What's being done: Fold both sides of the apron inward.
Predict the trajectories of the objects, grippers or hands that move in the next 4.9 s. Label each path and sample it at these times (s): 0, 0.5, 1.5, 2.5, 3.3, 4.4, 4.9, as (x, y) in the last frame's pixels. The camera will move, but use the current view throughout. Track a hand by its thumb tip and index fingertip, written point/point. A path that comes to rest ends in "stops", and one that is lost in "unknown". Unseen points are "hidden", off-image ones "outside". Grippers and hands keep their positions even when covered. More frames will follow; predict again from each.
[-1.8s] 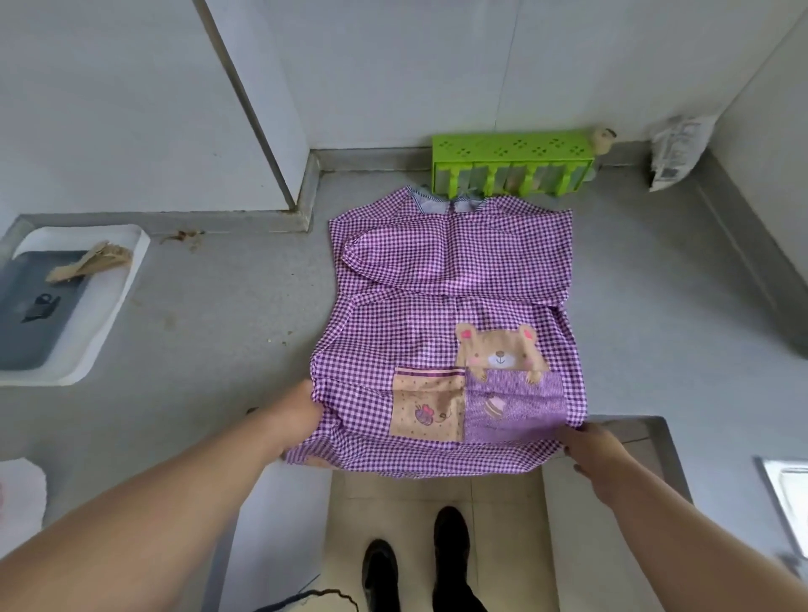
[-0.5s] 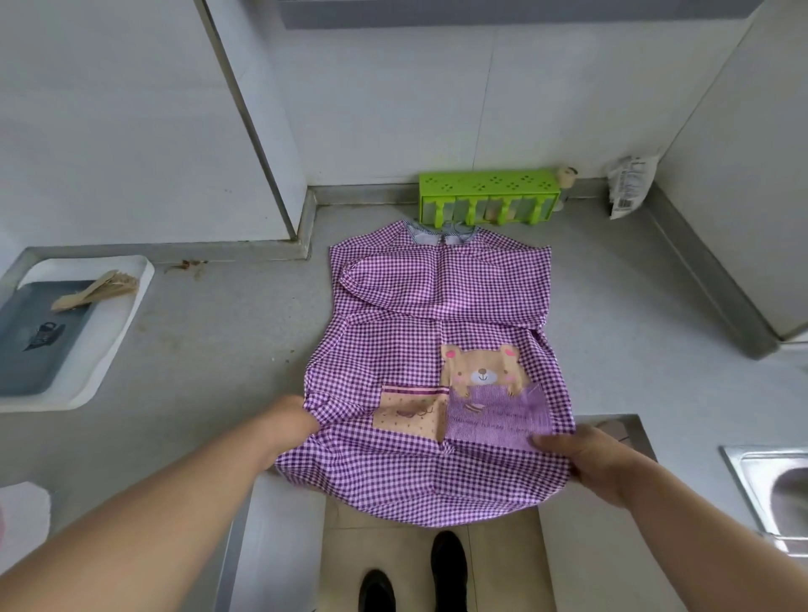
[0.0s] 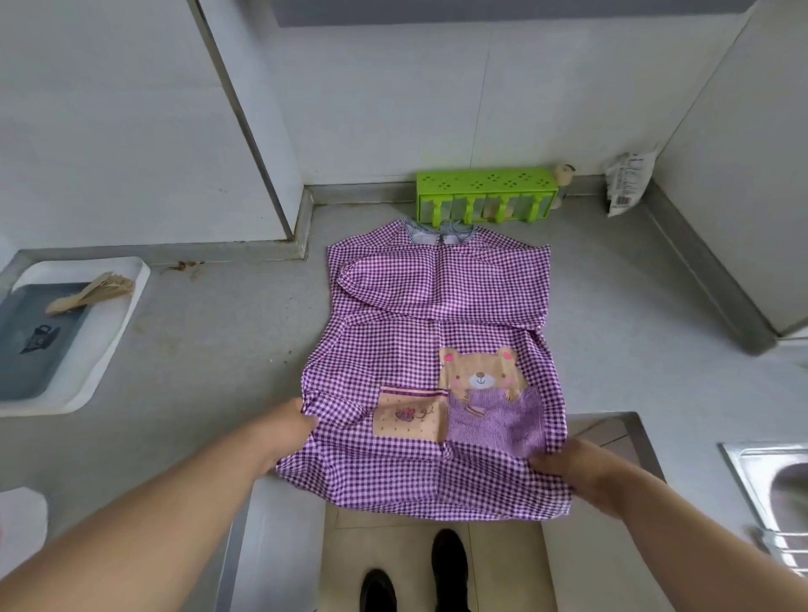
purple gingham apron: (436, 368) (431, 380) (434, 383) (423, 356) (427, 334) (436, 328) (435, 316)
left hand: (317, 412)/(330, 413) (298, 402)/(301, 397) (322, 375)/(331, 382) (340, 364)/(380, 349) (311, 314)/(305, 336) (325, 289)/(324, 310) (353, 299)/(346, 253)
right hand: (519, 459)/(513, 446) (519, 490)/(518, 477) (552, 408)/(547, 397) (501, 421)/(491, 417) (560, 333)/(554, 338) (550, 271)/(548, 285) (532, 273)/(558, 252)

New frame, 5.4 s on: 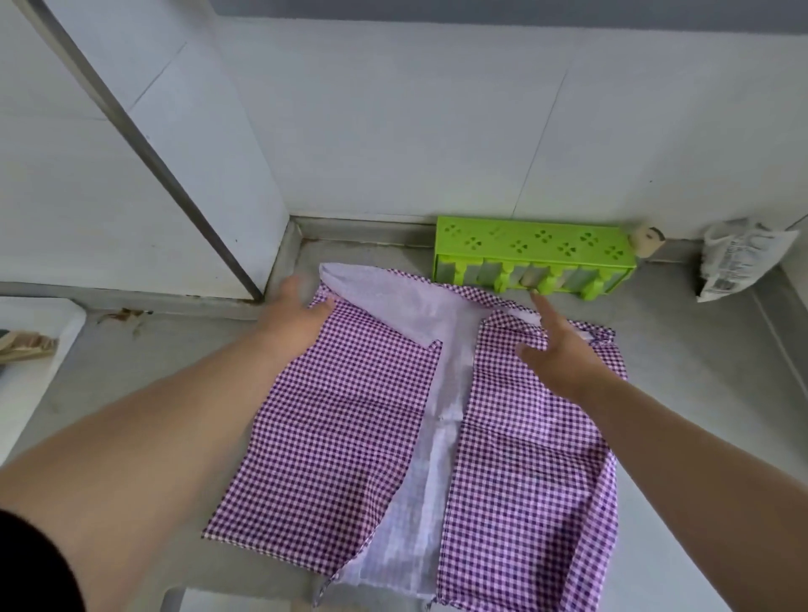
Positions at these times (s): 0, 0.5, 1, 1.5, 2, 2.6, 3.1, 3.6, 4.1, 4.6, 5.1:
purple gingham apron: (436, 442) (440, 440) (434, 463) (435, 469) (433, 465) (424, 476) (428, 476) (428, 482) stops
left hand: (341, 292)/(308, 278) (278, 446)/(255, 461) (255, 511)/(256, 507) (257, 527)/(253, 529) (365, 591)/(387, 528) (433, 603)/(407, 598) outside/(443, 605) outside outside/(450, 603) outside/(447, 604) outside/(446, 591)
right hand: (517, 348)/(530, 294) (424, 489)/(416, 471) (361, 582)/(341, 565) outside/(391, 602) outside/(448, 593) (517, 600)/(544, 570) outside outside outside outside outside

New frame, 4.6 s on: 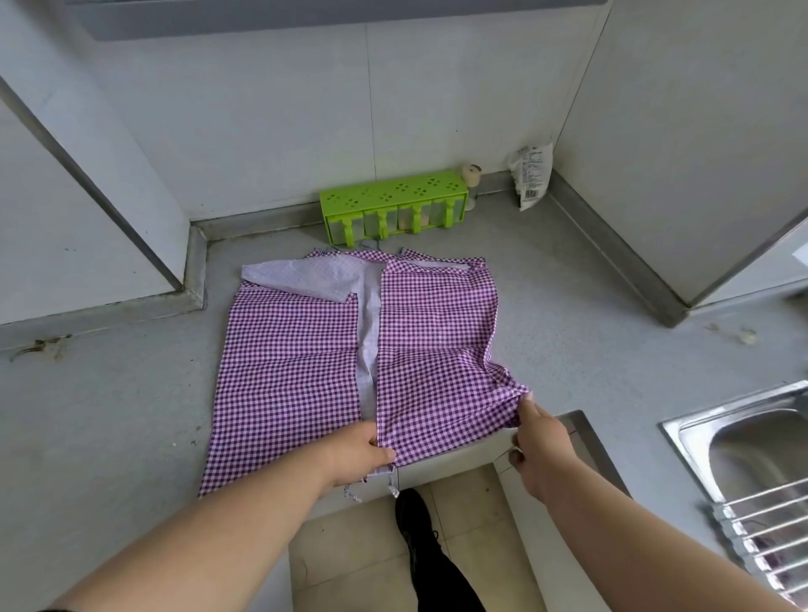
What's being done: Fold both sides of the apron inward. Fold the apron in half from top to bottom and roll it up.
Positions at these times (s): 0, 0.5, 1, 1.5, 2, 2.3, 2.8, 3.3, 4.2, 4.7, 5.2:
purple gingham apron: (360, 361) (359, 361) (360, 364) (373, 368) (377, 368) (376, 366) (376, 376) (349, 379) (370, 331) (355, 337) (353, 336)
left hand: (393, 452)/(400, 445) (390, 451)/(397, 439) (390, 452)/(397, 449) (399, 442)/(383, 452) (345, 495)/(344, 412) (318, 474)/(326, 419) (284, 482)/(283, 491) (241, 385)/(238, 389) (292, 316)/(284, 302) (346, 367)/(327, 317) (351, 370)/(321, 315)
right hand: (524, 395)/(504, 414) (509, 411)/(507, 424) (515, 403)/(511, 423) (527, 428)/(529, 414) (471, 470)/(461, 403) (487, 426)/(451, 408) (522, 431)/(499, 425) (509, 344)/(494, 346) (437, 261)/(430, 265) (361, 336)/(333, 324) (340, 243)/(339, 249)

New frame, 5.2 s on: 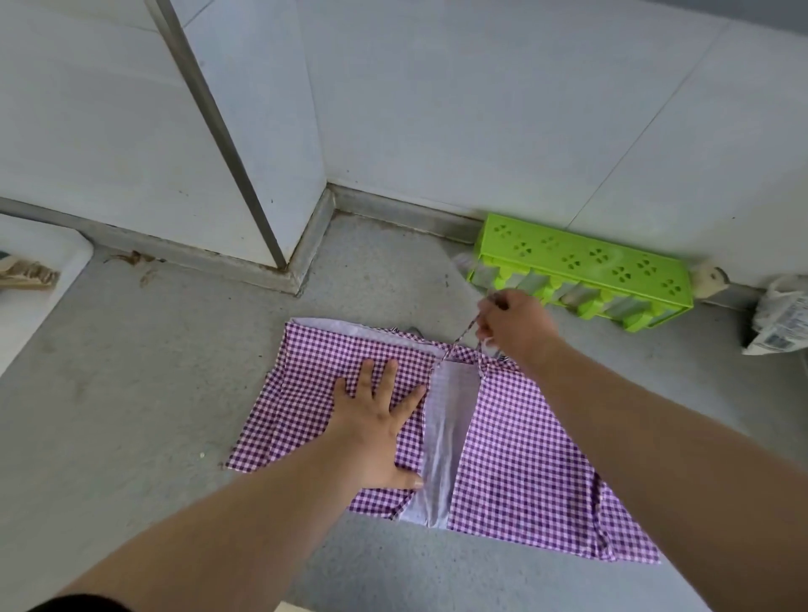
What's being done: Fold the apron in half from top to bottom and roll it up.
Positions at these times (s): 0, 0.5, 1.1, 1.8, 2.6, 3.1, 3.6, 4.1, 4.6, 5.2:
purple gingham apron: (444, 435) (440, 429) (453, 422) (452, 415) (440, 421) (400, 421) (386, 414) (463, 439) (476, 440) (474, 429)
left hand: (422, 476)/(419, 377) (427, 457)/(419, 372) (360, 491)/(395, 422) (366, 448)/(392, 403) (305, 413)/(240, 400) (265, 405)/(248, 377) (254, 362)/(263, 354) (473, 417)/(460, 405) (439, 467)/(444, 404) (444, 469)/(454, 398)
right hand: (486, 303)/(481, 311) (449, 416)/(441, 372) (419, 517)/(400, 499) (419, 497)/(404, 486) (419, 473)/(431, 405) (460, 453)/(468, 403) (482, 471)/(511, 419) (505, 458)/(501, 429) (532, 481)/(553, 450) (462, 448)/(469, 391)

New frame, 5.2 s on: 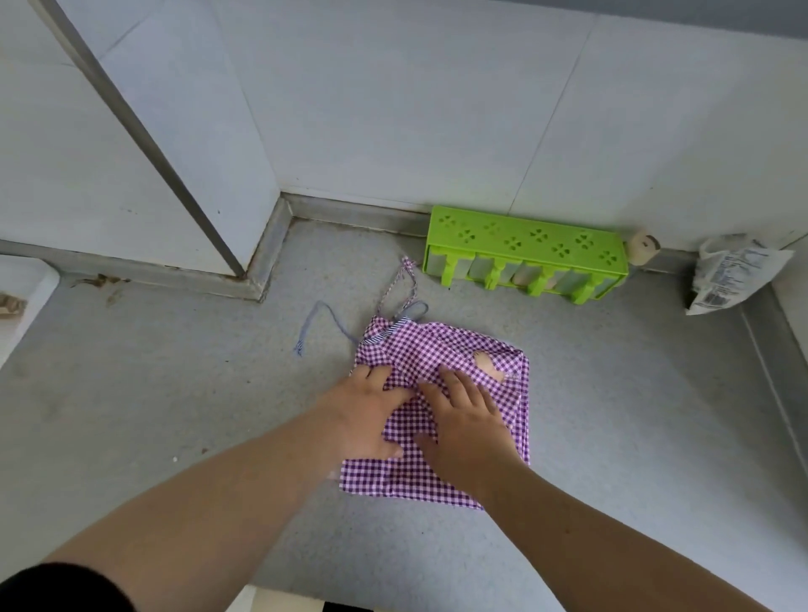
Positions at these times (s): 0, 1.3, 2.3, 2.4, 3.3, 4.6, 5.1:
purple gingham apron: (429, 406) (438, 410) (443, 412) (443, 413) (441, 414) (439, 420) (435, 410)
left hand: (404, 447)/(412, 381) (371, 345)/(374, 329) (435, 441)/(444, 370) (421, 449)/(426, 363) (388, 462)/(400, 364) (368, 388)/(369, 392) (398, 418)/(413, 380)
right hand: (417, 424)/(422, 372) (431, 433)/(449, 388) (430, 433)/(449, 381) (441, 433)/(463, 378) (435, 432)/(461, 373) (479, 425)/(480, 391) (479, 379)/(476, 369)

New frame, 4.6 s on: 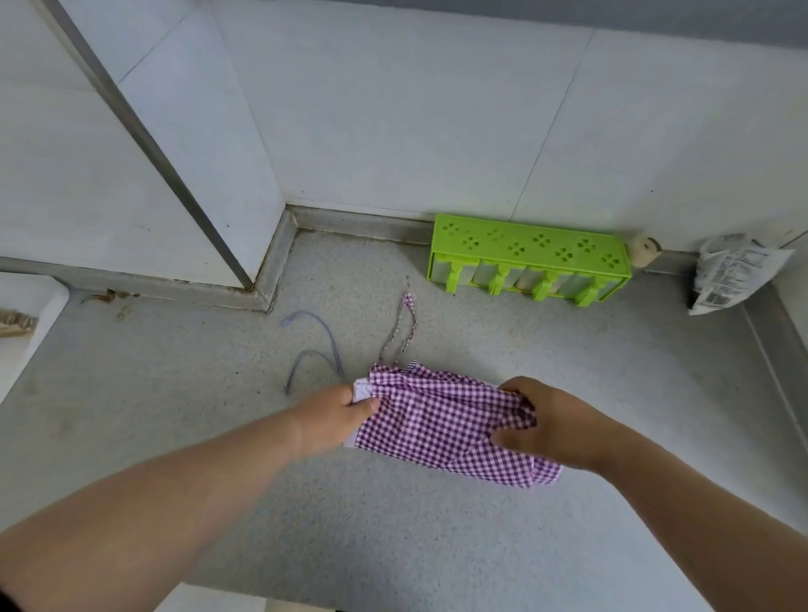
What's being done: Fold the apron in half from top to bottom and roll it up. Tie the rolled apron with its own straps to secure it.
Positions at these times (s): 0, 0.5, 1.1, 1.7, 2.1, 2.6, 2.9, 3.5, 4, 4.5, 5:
purple gingham apron: (452, 427) (447, 417) (437, 411) (434, 421) (438, 417) (428, 418) (458, 411) (404, 384) (439, 450) (461, 461) (444, 484)
left hand: (381, 396)/(381, 400) (411, 425)/(424, 388) (402, 413)/(401, 366) (393, 409)/(395, 369) (391, 413)/(393, 375) (390, 412)/(392, 373) (393, 404)/(393, 373) (357, 432)/(350, 420) (380, 353)/(408, 366) (376, 385)/(394, 381) (472, 433)/(460, 435)
right hand: (493, 431)/(493, 397) (490, 385)/(487, 374) (449, 410)/(466, 366) (417, 359)/(394, 335) (419, 347)/(424, 348) (433, 373)/(430, 366) (406, 451)/(413, 390) (408, 401)/(413, 401) (438, 372)/(433, 390) (488, 380)/(484, 392) (467, 395)/(483, 411)

